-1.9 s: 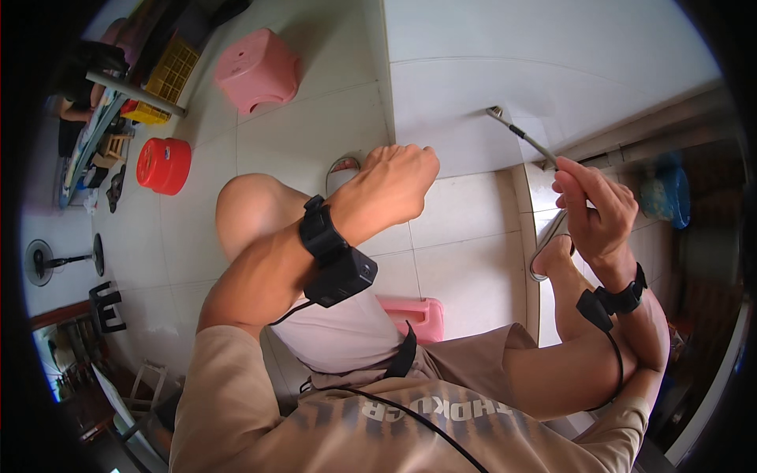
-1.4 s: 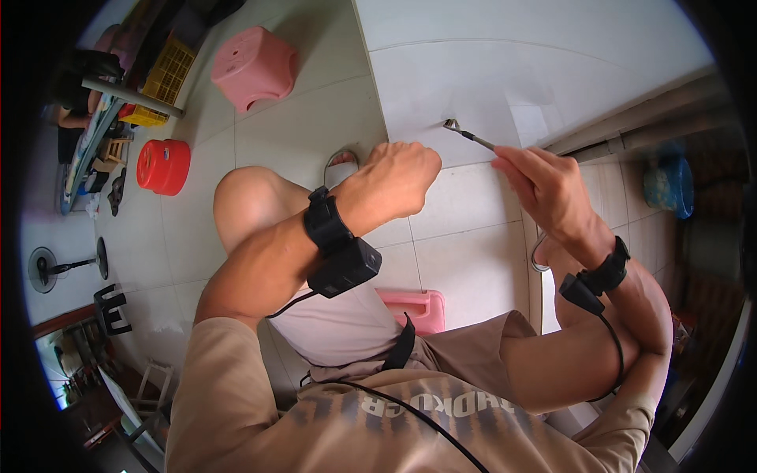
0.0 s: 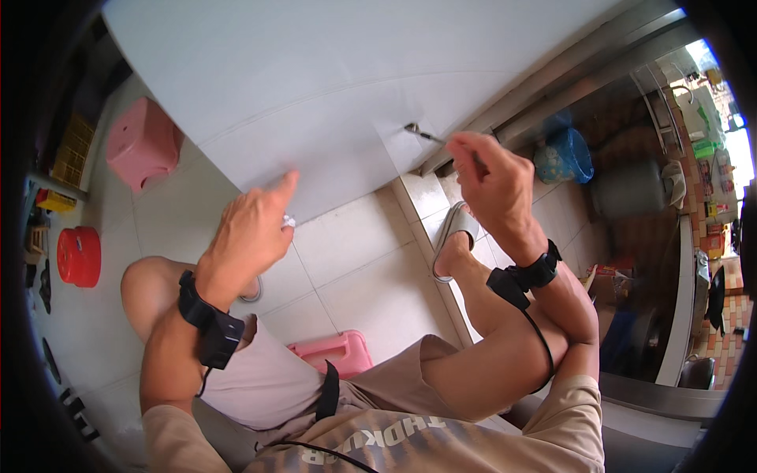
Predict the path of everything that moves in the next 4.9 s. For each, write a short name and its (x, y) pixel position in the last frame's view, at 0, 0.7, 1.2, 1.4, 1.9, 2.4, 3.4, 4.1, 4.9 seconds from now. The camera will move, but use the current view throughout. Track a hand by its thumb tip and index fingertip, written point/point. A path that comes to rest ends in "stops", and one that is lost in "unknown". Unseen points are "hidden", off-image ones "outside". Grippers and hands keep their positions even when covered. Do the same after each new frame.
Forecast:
long-handled metal scraper: (433, 137) (471, 127) (470, 129) (484, 127) (489, 130) (432, 147) (367, 181) (315, 207) (332, 204)
left hand: (280, 221)/(287, 172) (286, 234)/(293, 182) (284, 226)/(295, 171) (280, 227)/(293, 168) (275, 237)/(289, 179) (268, 239)/(285, 184) (284, 255)/(294, 240) (311, 300)/(312, 296) (321, 309)/(316, 309)
right hand: (450, 146)/(456, 144) (489, 131)/(487, 132) (489, 131)/(487, 130) (503, 132)/(500, 132) (502, 135)/(499, 135) (454, 153)/(449, 148) (394, 207)/(384, 197) (353, 246)/(335, 228) (358, 230)/(349, 211)

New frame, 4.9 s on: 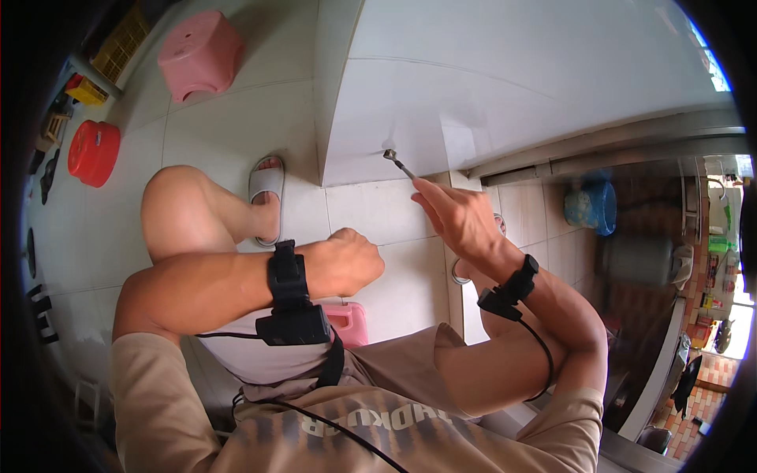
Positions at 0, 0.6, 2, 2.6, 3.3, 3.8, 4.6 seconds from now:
long-handled metal scraper: (406, 171) (436, 166) (510, 157) (515, 152) (520, 157) (519, 156) (467, 164)
left hand: (356, 270)/(351, 268) (349, 271)/(344, 270) (338, 276)/(336, 276) (333, 281)/(334, 279) (343, 277)/(338, 277) (339, 278)/(336, 277) (339, 270)/(337, 269)
right hand: (421, 205)/(421, 184) (447, 194)/(448, 182) (521, 164)/(523, 163) (525, 158)/(526, 155) (527, 162)/(530, 160) (527, 163)/(530, 158) (483, 185)/(484, 176)

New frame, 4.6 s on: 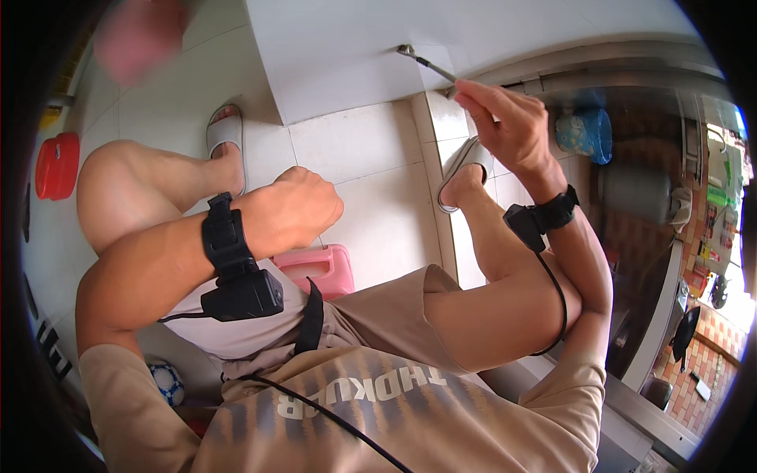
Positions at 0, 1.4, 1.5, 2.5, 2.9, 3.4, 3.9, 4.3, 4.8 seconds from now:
long-handled metal scraper: (438, 70) (394, 82) (393, 82) (416, 73) (427, 69) (483, 67) (498, 59) (502, 62) (493, 54)
left hand: (301, 215)/(298, 214) (308, 223)/(299, 224) (306, 225)/(297, 227) (332, 182)/(325, 181) (317, 82)/(309, 83) (334, 72)/(333, 68) (325, 60)/(325, 55) (330, 69)/(330, 60) (326, 78)/(328, 59)
right hand: (461, 94)/(461, 82) (424, 111)/(420, 94) (421, 114)/(416, 97) (453, 96)/(452, 87) (462, 89)/(460, 82) (512, 81)/(511, 74) (528, 79)/(528, 67) (528, 76)/(527, 70) (523, 86)/(525, 75)

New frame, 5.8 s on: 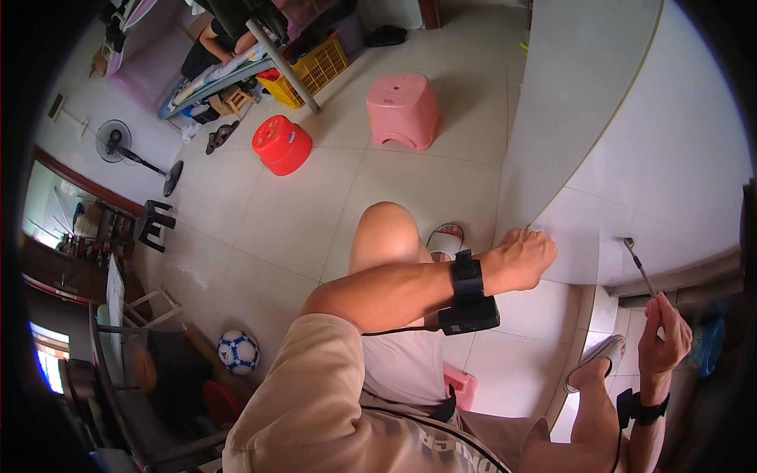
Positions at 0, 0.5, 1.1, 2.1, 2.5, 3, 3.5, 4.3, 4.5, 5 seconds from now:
long-handled metal scraper: (642, 271) (614, 270) (601, 269) (636, 276) (627, 279) (614, 272) (605, 272) (582, 256) (590, 258) (631, 265)
left hand: (522, 261)/(530, 258) (518, 265)/(528, 257) (516, 270)/(524, 261) (514, 270)/(524, 258) (510, 270)/(535, 245) (502, 268)/(527, 240) (503, 274)/(527, 243) (503, 293)/(534, 272) (503, 292)/(535, 269) (503, 283)/(533, 255)
right hand: (654, 302)/(657, 295) (630, 296)/(634, 286) (616, 300)/(621, 291) (649, 297)/(654, 295) (634, 300)/(640, 297) (618, 307)/(630, 297) (611, 302)/(623, 293) (595, 293)/(609, 283) (604, 295)/(619, 290) (647, 287)/(656, 284)

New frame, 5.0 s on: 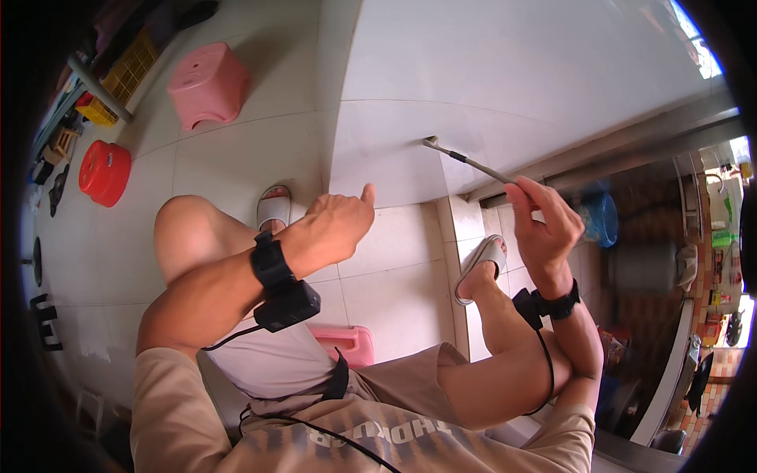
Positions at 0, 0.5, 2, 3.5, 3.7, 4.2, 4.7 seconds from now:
long-handled metal scraper: (480, 167) (503, 173) (564, 167) (394, 239) (363, 212) (322, 193) (360, 156)
crumpled white tissue: hidden hidden (345, 222) (300, 112) (316, 130) (344, 153) (353, 152)
left hand: (338, 229)/(362, 188) (344, 212)/(368, 165) (328, 218)/(337, 204) (303, 124)/(305, 90) (317, 140)/(325, 108) (341, 160)/(353, 137) (352, 159)/(365, 139)
right hand: (509, 186)/(520, 180) (525, 185)/(529, 182) (585, 180)/(588, 176) (429, 270)/(431, 263) (379, 246)/(370, 245) (333, 220)/(326, 218) (367, 184)/(358, 188)

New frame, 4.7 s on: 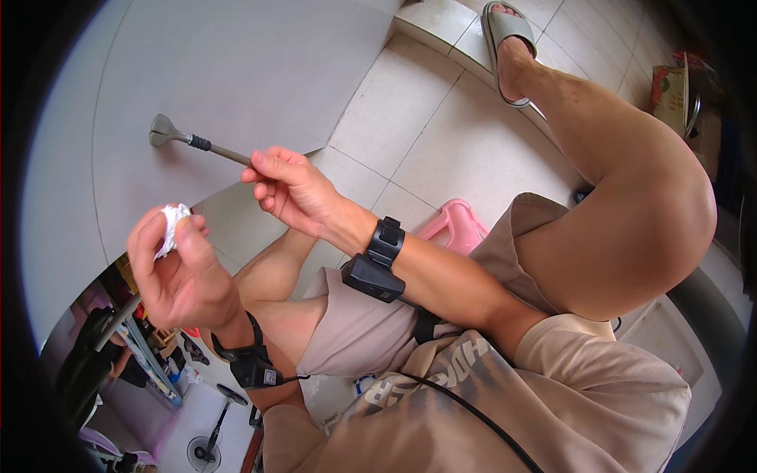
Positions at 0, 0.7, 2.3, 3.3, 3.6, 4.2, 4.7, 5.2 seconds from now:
long-handled metal scraper: (222, 150) (278, 109) (306, 102) (273, 108) (264, 134) (250, 184) (244, 166) (248, 206)
crumpled white tissue: (172, 225) (235, 161) (223, 153) (211, 182) (227, 169) (221, 178) (215, 177) (198, 172)
left hand: (181, 223)/(160, 210) (243, 161)/(231, 144) (231, 159)/(214, 141) (221, 181)/(178, 160) (235, 173)/(195, 151) (229, 182)/(188, 160) (222, 180)/(180, 156) (206, 174)/(165, 153)
right hand: (259, 151)/(259, 162) (289, 137)/(274, 179) (307, 131)/(298, 172) (288, 139)/(286, 185) (264, 217)/(275, 240) (264, 202)/(272, 235) (269, 182)/(277, 220) (267, 221)/(273, 254)

